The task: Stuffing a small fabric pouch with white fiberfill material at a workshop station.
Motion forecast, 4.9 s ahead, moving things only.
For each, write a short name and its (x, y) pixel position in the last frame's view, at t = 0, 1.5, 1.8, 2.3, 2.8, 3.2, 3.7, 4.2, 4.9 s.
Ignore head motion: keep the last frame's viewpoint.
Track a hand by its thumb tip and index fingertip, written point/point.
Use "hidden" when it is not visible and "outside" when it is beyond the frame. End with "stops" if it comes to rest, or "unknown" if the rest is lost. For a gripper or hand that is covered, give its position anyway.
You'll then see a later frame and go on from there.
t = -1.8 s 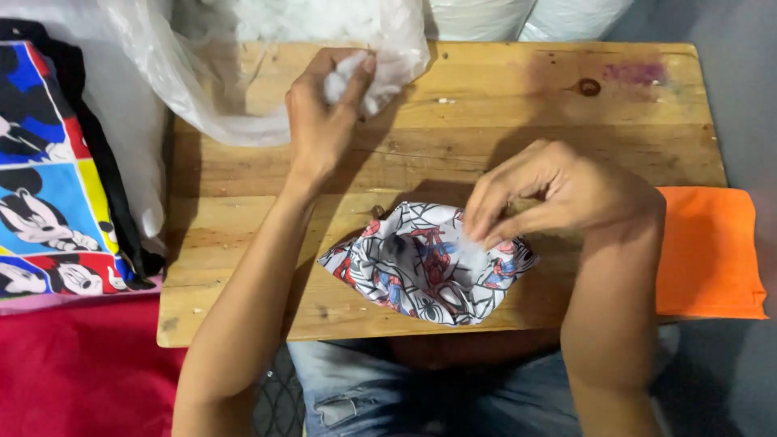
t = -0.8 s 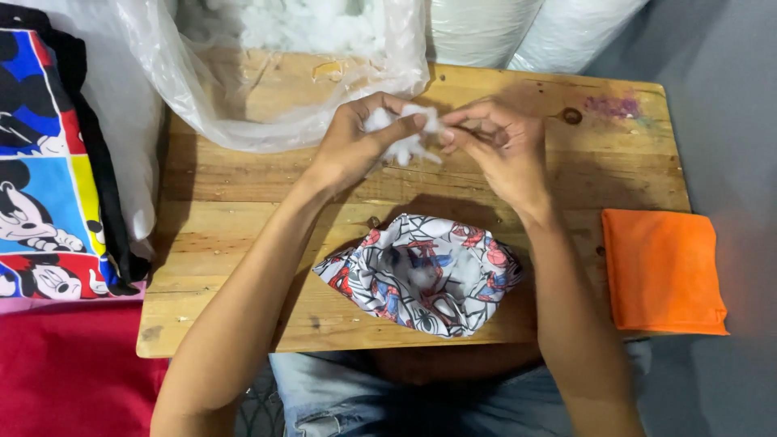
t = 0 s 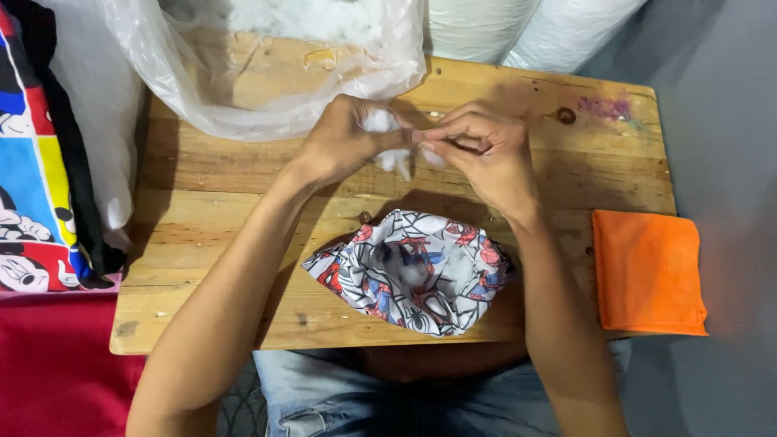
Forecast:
handful of white fiberfill: (391, 138) (379, 134) (352, 118) (353, 115) (375, 137) (394, 135) (392, 146) (371, 119) (348, 92)
left hand: (426, 144)/(420, 139) (395, 114)/(405, 133) (398, 87)/(382, 122) (399, 95)/(379, 116) (391, 113)/(402, 104) (394, 122)/(414, 102) (426, 155)/(431, 128) (419, 112)/(411, 129) (363, 87)/(360, 94)
right hand: (428, 149)/(430, 133) (439, 138)/(446, 126) (485, 137)/(493, 128) (453, 251)/(443, 245) (430, 271)/(423, 268) (462, 149)/(461, 127) (428, 158)/(426, 134) (466, 130)/(474, 115) (543, 172)/(539, 162)

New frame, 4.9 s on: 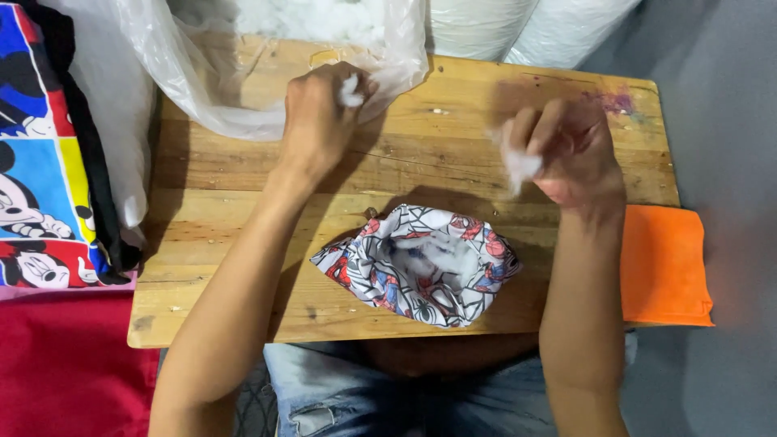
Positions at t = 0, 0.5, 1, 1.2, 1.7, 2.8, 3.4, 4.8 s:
handful of white fiberfill: (352, 91) (384, 110) (384, 120) (345, 94) (361, 115) (422, 123) (419, 126) (377, 90)
left hand: (367, 86)/(364, 93) (415, 110)/(415, 106) (429, 113)/(421, 114) (372, 65)/(381, 95) (376, 81)/(386, 80) (430, 126)/(432, 122) (427, 120)/(425, 118) (388, 85)/(386, 103)
right hand: (544, 163)/(540, 154) (458, 158)/(457, 151) (443, 145)/(450, 130) (495, 125)/(515, 110) (461, 223)/(453, 212) (439, 130)/(447, 108) (432, 134)/(451, 104) (478, 199)/(477, 193)

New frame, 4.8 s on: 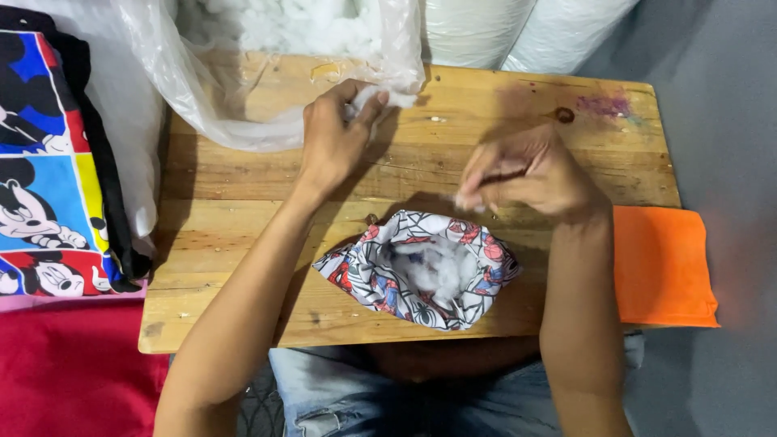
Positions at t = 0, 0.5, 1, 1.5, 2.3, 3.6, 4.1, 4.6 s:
handful of white fiberfill: (374, 102) (410, 133) (413, 131) (406, 136) (381, 125) (381, 139) (384, 150) (365, 143)
left hand: (385, 97)/(384, 114) (424, 133)/(426, 134) (433, 133)/(426, 124) (425, 140)/(422, 133) (405, 115)/(409, 111) (386, 105)/(406, 100) (421, 145)/(418, 134) (398, 124)/(394, 132)
right hand: (471, 205)/(470, 198) (450, 156)/(453, 124) (442, 141)/(448, 111) (441, 146)/(437, 136) (454, 191)/(451, 181) (411, 174)/(422, 130) (443, 136)/(446, 124) (449, 245)/(443, 235)

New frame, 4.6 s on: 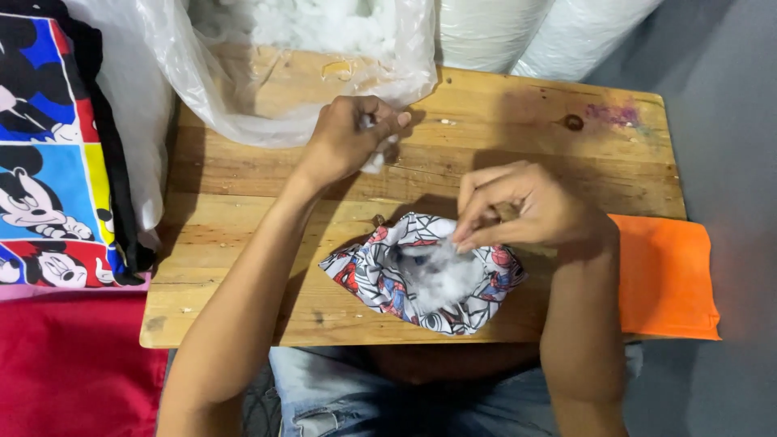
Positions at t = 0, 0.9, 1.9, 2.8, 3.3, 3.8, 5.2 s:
handful of white fiberfill: (376, 143) (402, 157) (426, 135) (369, 160) (411, 161) (383, 163) (441, 135)
left hand: (411, 125)/(406, 133) (444, 148)/(437, 131) (441, 129)/(438, 138) (407, 90)/(407, 115) (439, 153)/(446, 162) (406, 86)/(403, 113) (454, 147)/(454, 115)
right hand: (460, 250)/(454, 240) (454, 147)/(460, 128) (453, 135)/(459, 124) (450, 255)/(437, 244) (442, 170)/(446, 122) (464, 245)/(452, 237) (459, 135)/(464, 121)

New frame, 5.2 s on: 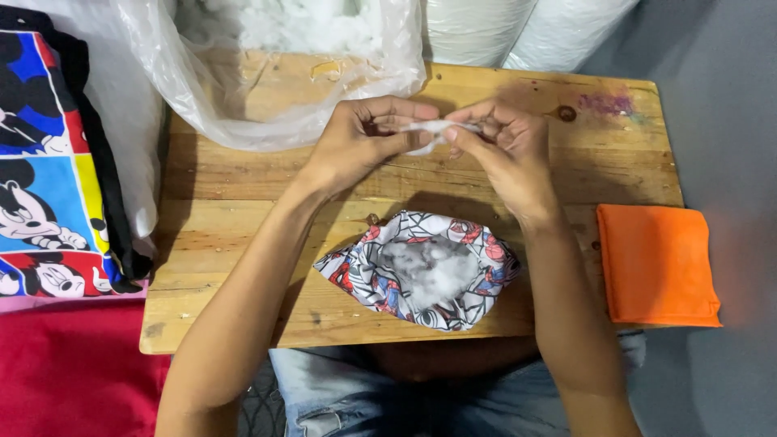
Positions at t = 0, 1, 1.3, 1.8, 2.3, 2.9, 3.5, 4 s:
left hand: (441, 143)/(441, 111) (427, 123)/(427, 112) (414, 113)/(416, 103) (416, 122)/(420, 106) (445, 153)/(454, 102) (423, 136)/(427, 121) (423, 135)/(430, 126) (369, 87)/(367, 82)
right hand: (447, 130)/(451, 117) (438, 144)/(444, 129) (440, 156)/(442, 140) (414, 159)/(445, 100) (446, 129)/(442, 118) (422, 149)/(441, 105) (442, 131)/(438, 121) (465, 193)/(456, 185)

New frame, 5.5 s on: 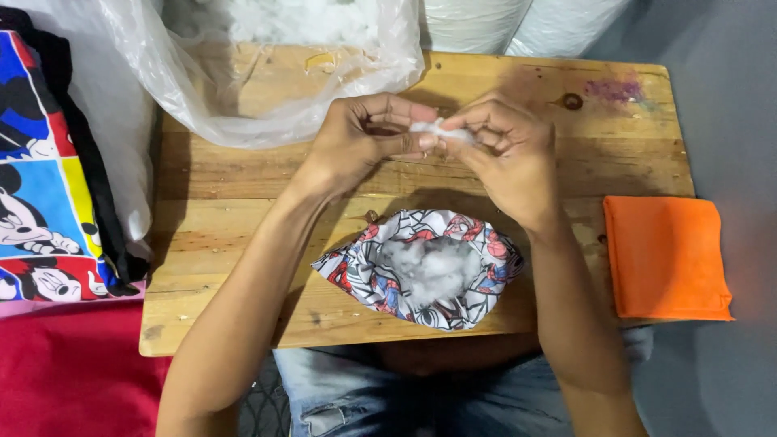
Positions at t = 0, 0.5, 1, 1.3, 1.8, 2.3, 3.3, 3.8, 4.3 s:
Spider-Man print fabric pouch: (420, 268) (420, 268) (420, 268) (420, 268) (437, 270) (436, 265) (428, 282) (428, 271) (420, 244)
handful of white fiberfill: (439, 132) (423, 133) (415, 139) (440, 235) hidden hidden hidden hidden hidden
left hand: (442, 149)/(435, 115) (434, 143)/(431, 124) (414, 140)/(427, 130) (427, 240)/(443, 234) (426, 256)/(428, 257) (443, 292)/(437, 280) (402, 242)/(404, 241) (397, 228)/(400, 227) (392, 198)/(386, 200)
right hand: (440, 140)/(445, 120) (435, 149)/(440, 133) (492, 254)/(483, 243) (461, 255)/(458, 243) (466, 237)/(441, 202) (467, 224)/(448, 201) (405, 255)/(406, 226) (441, 249)/(410, 196) (433, 262)/(427, 257)

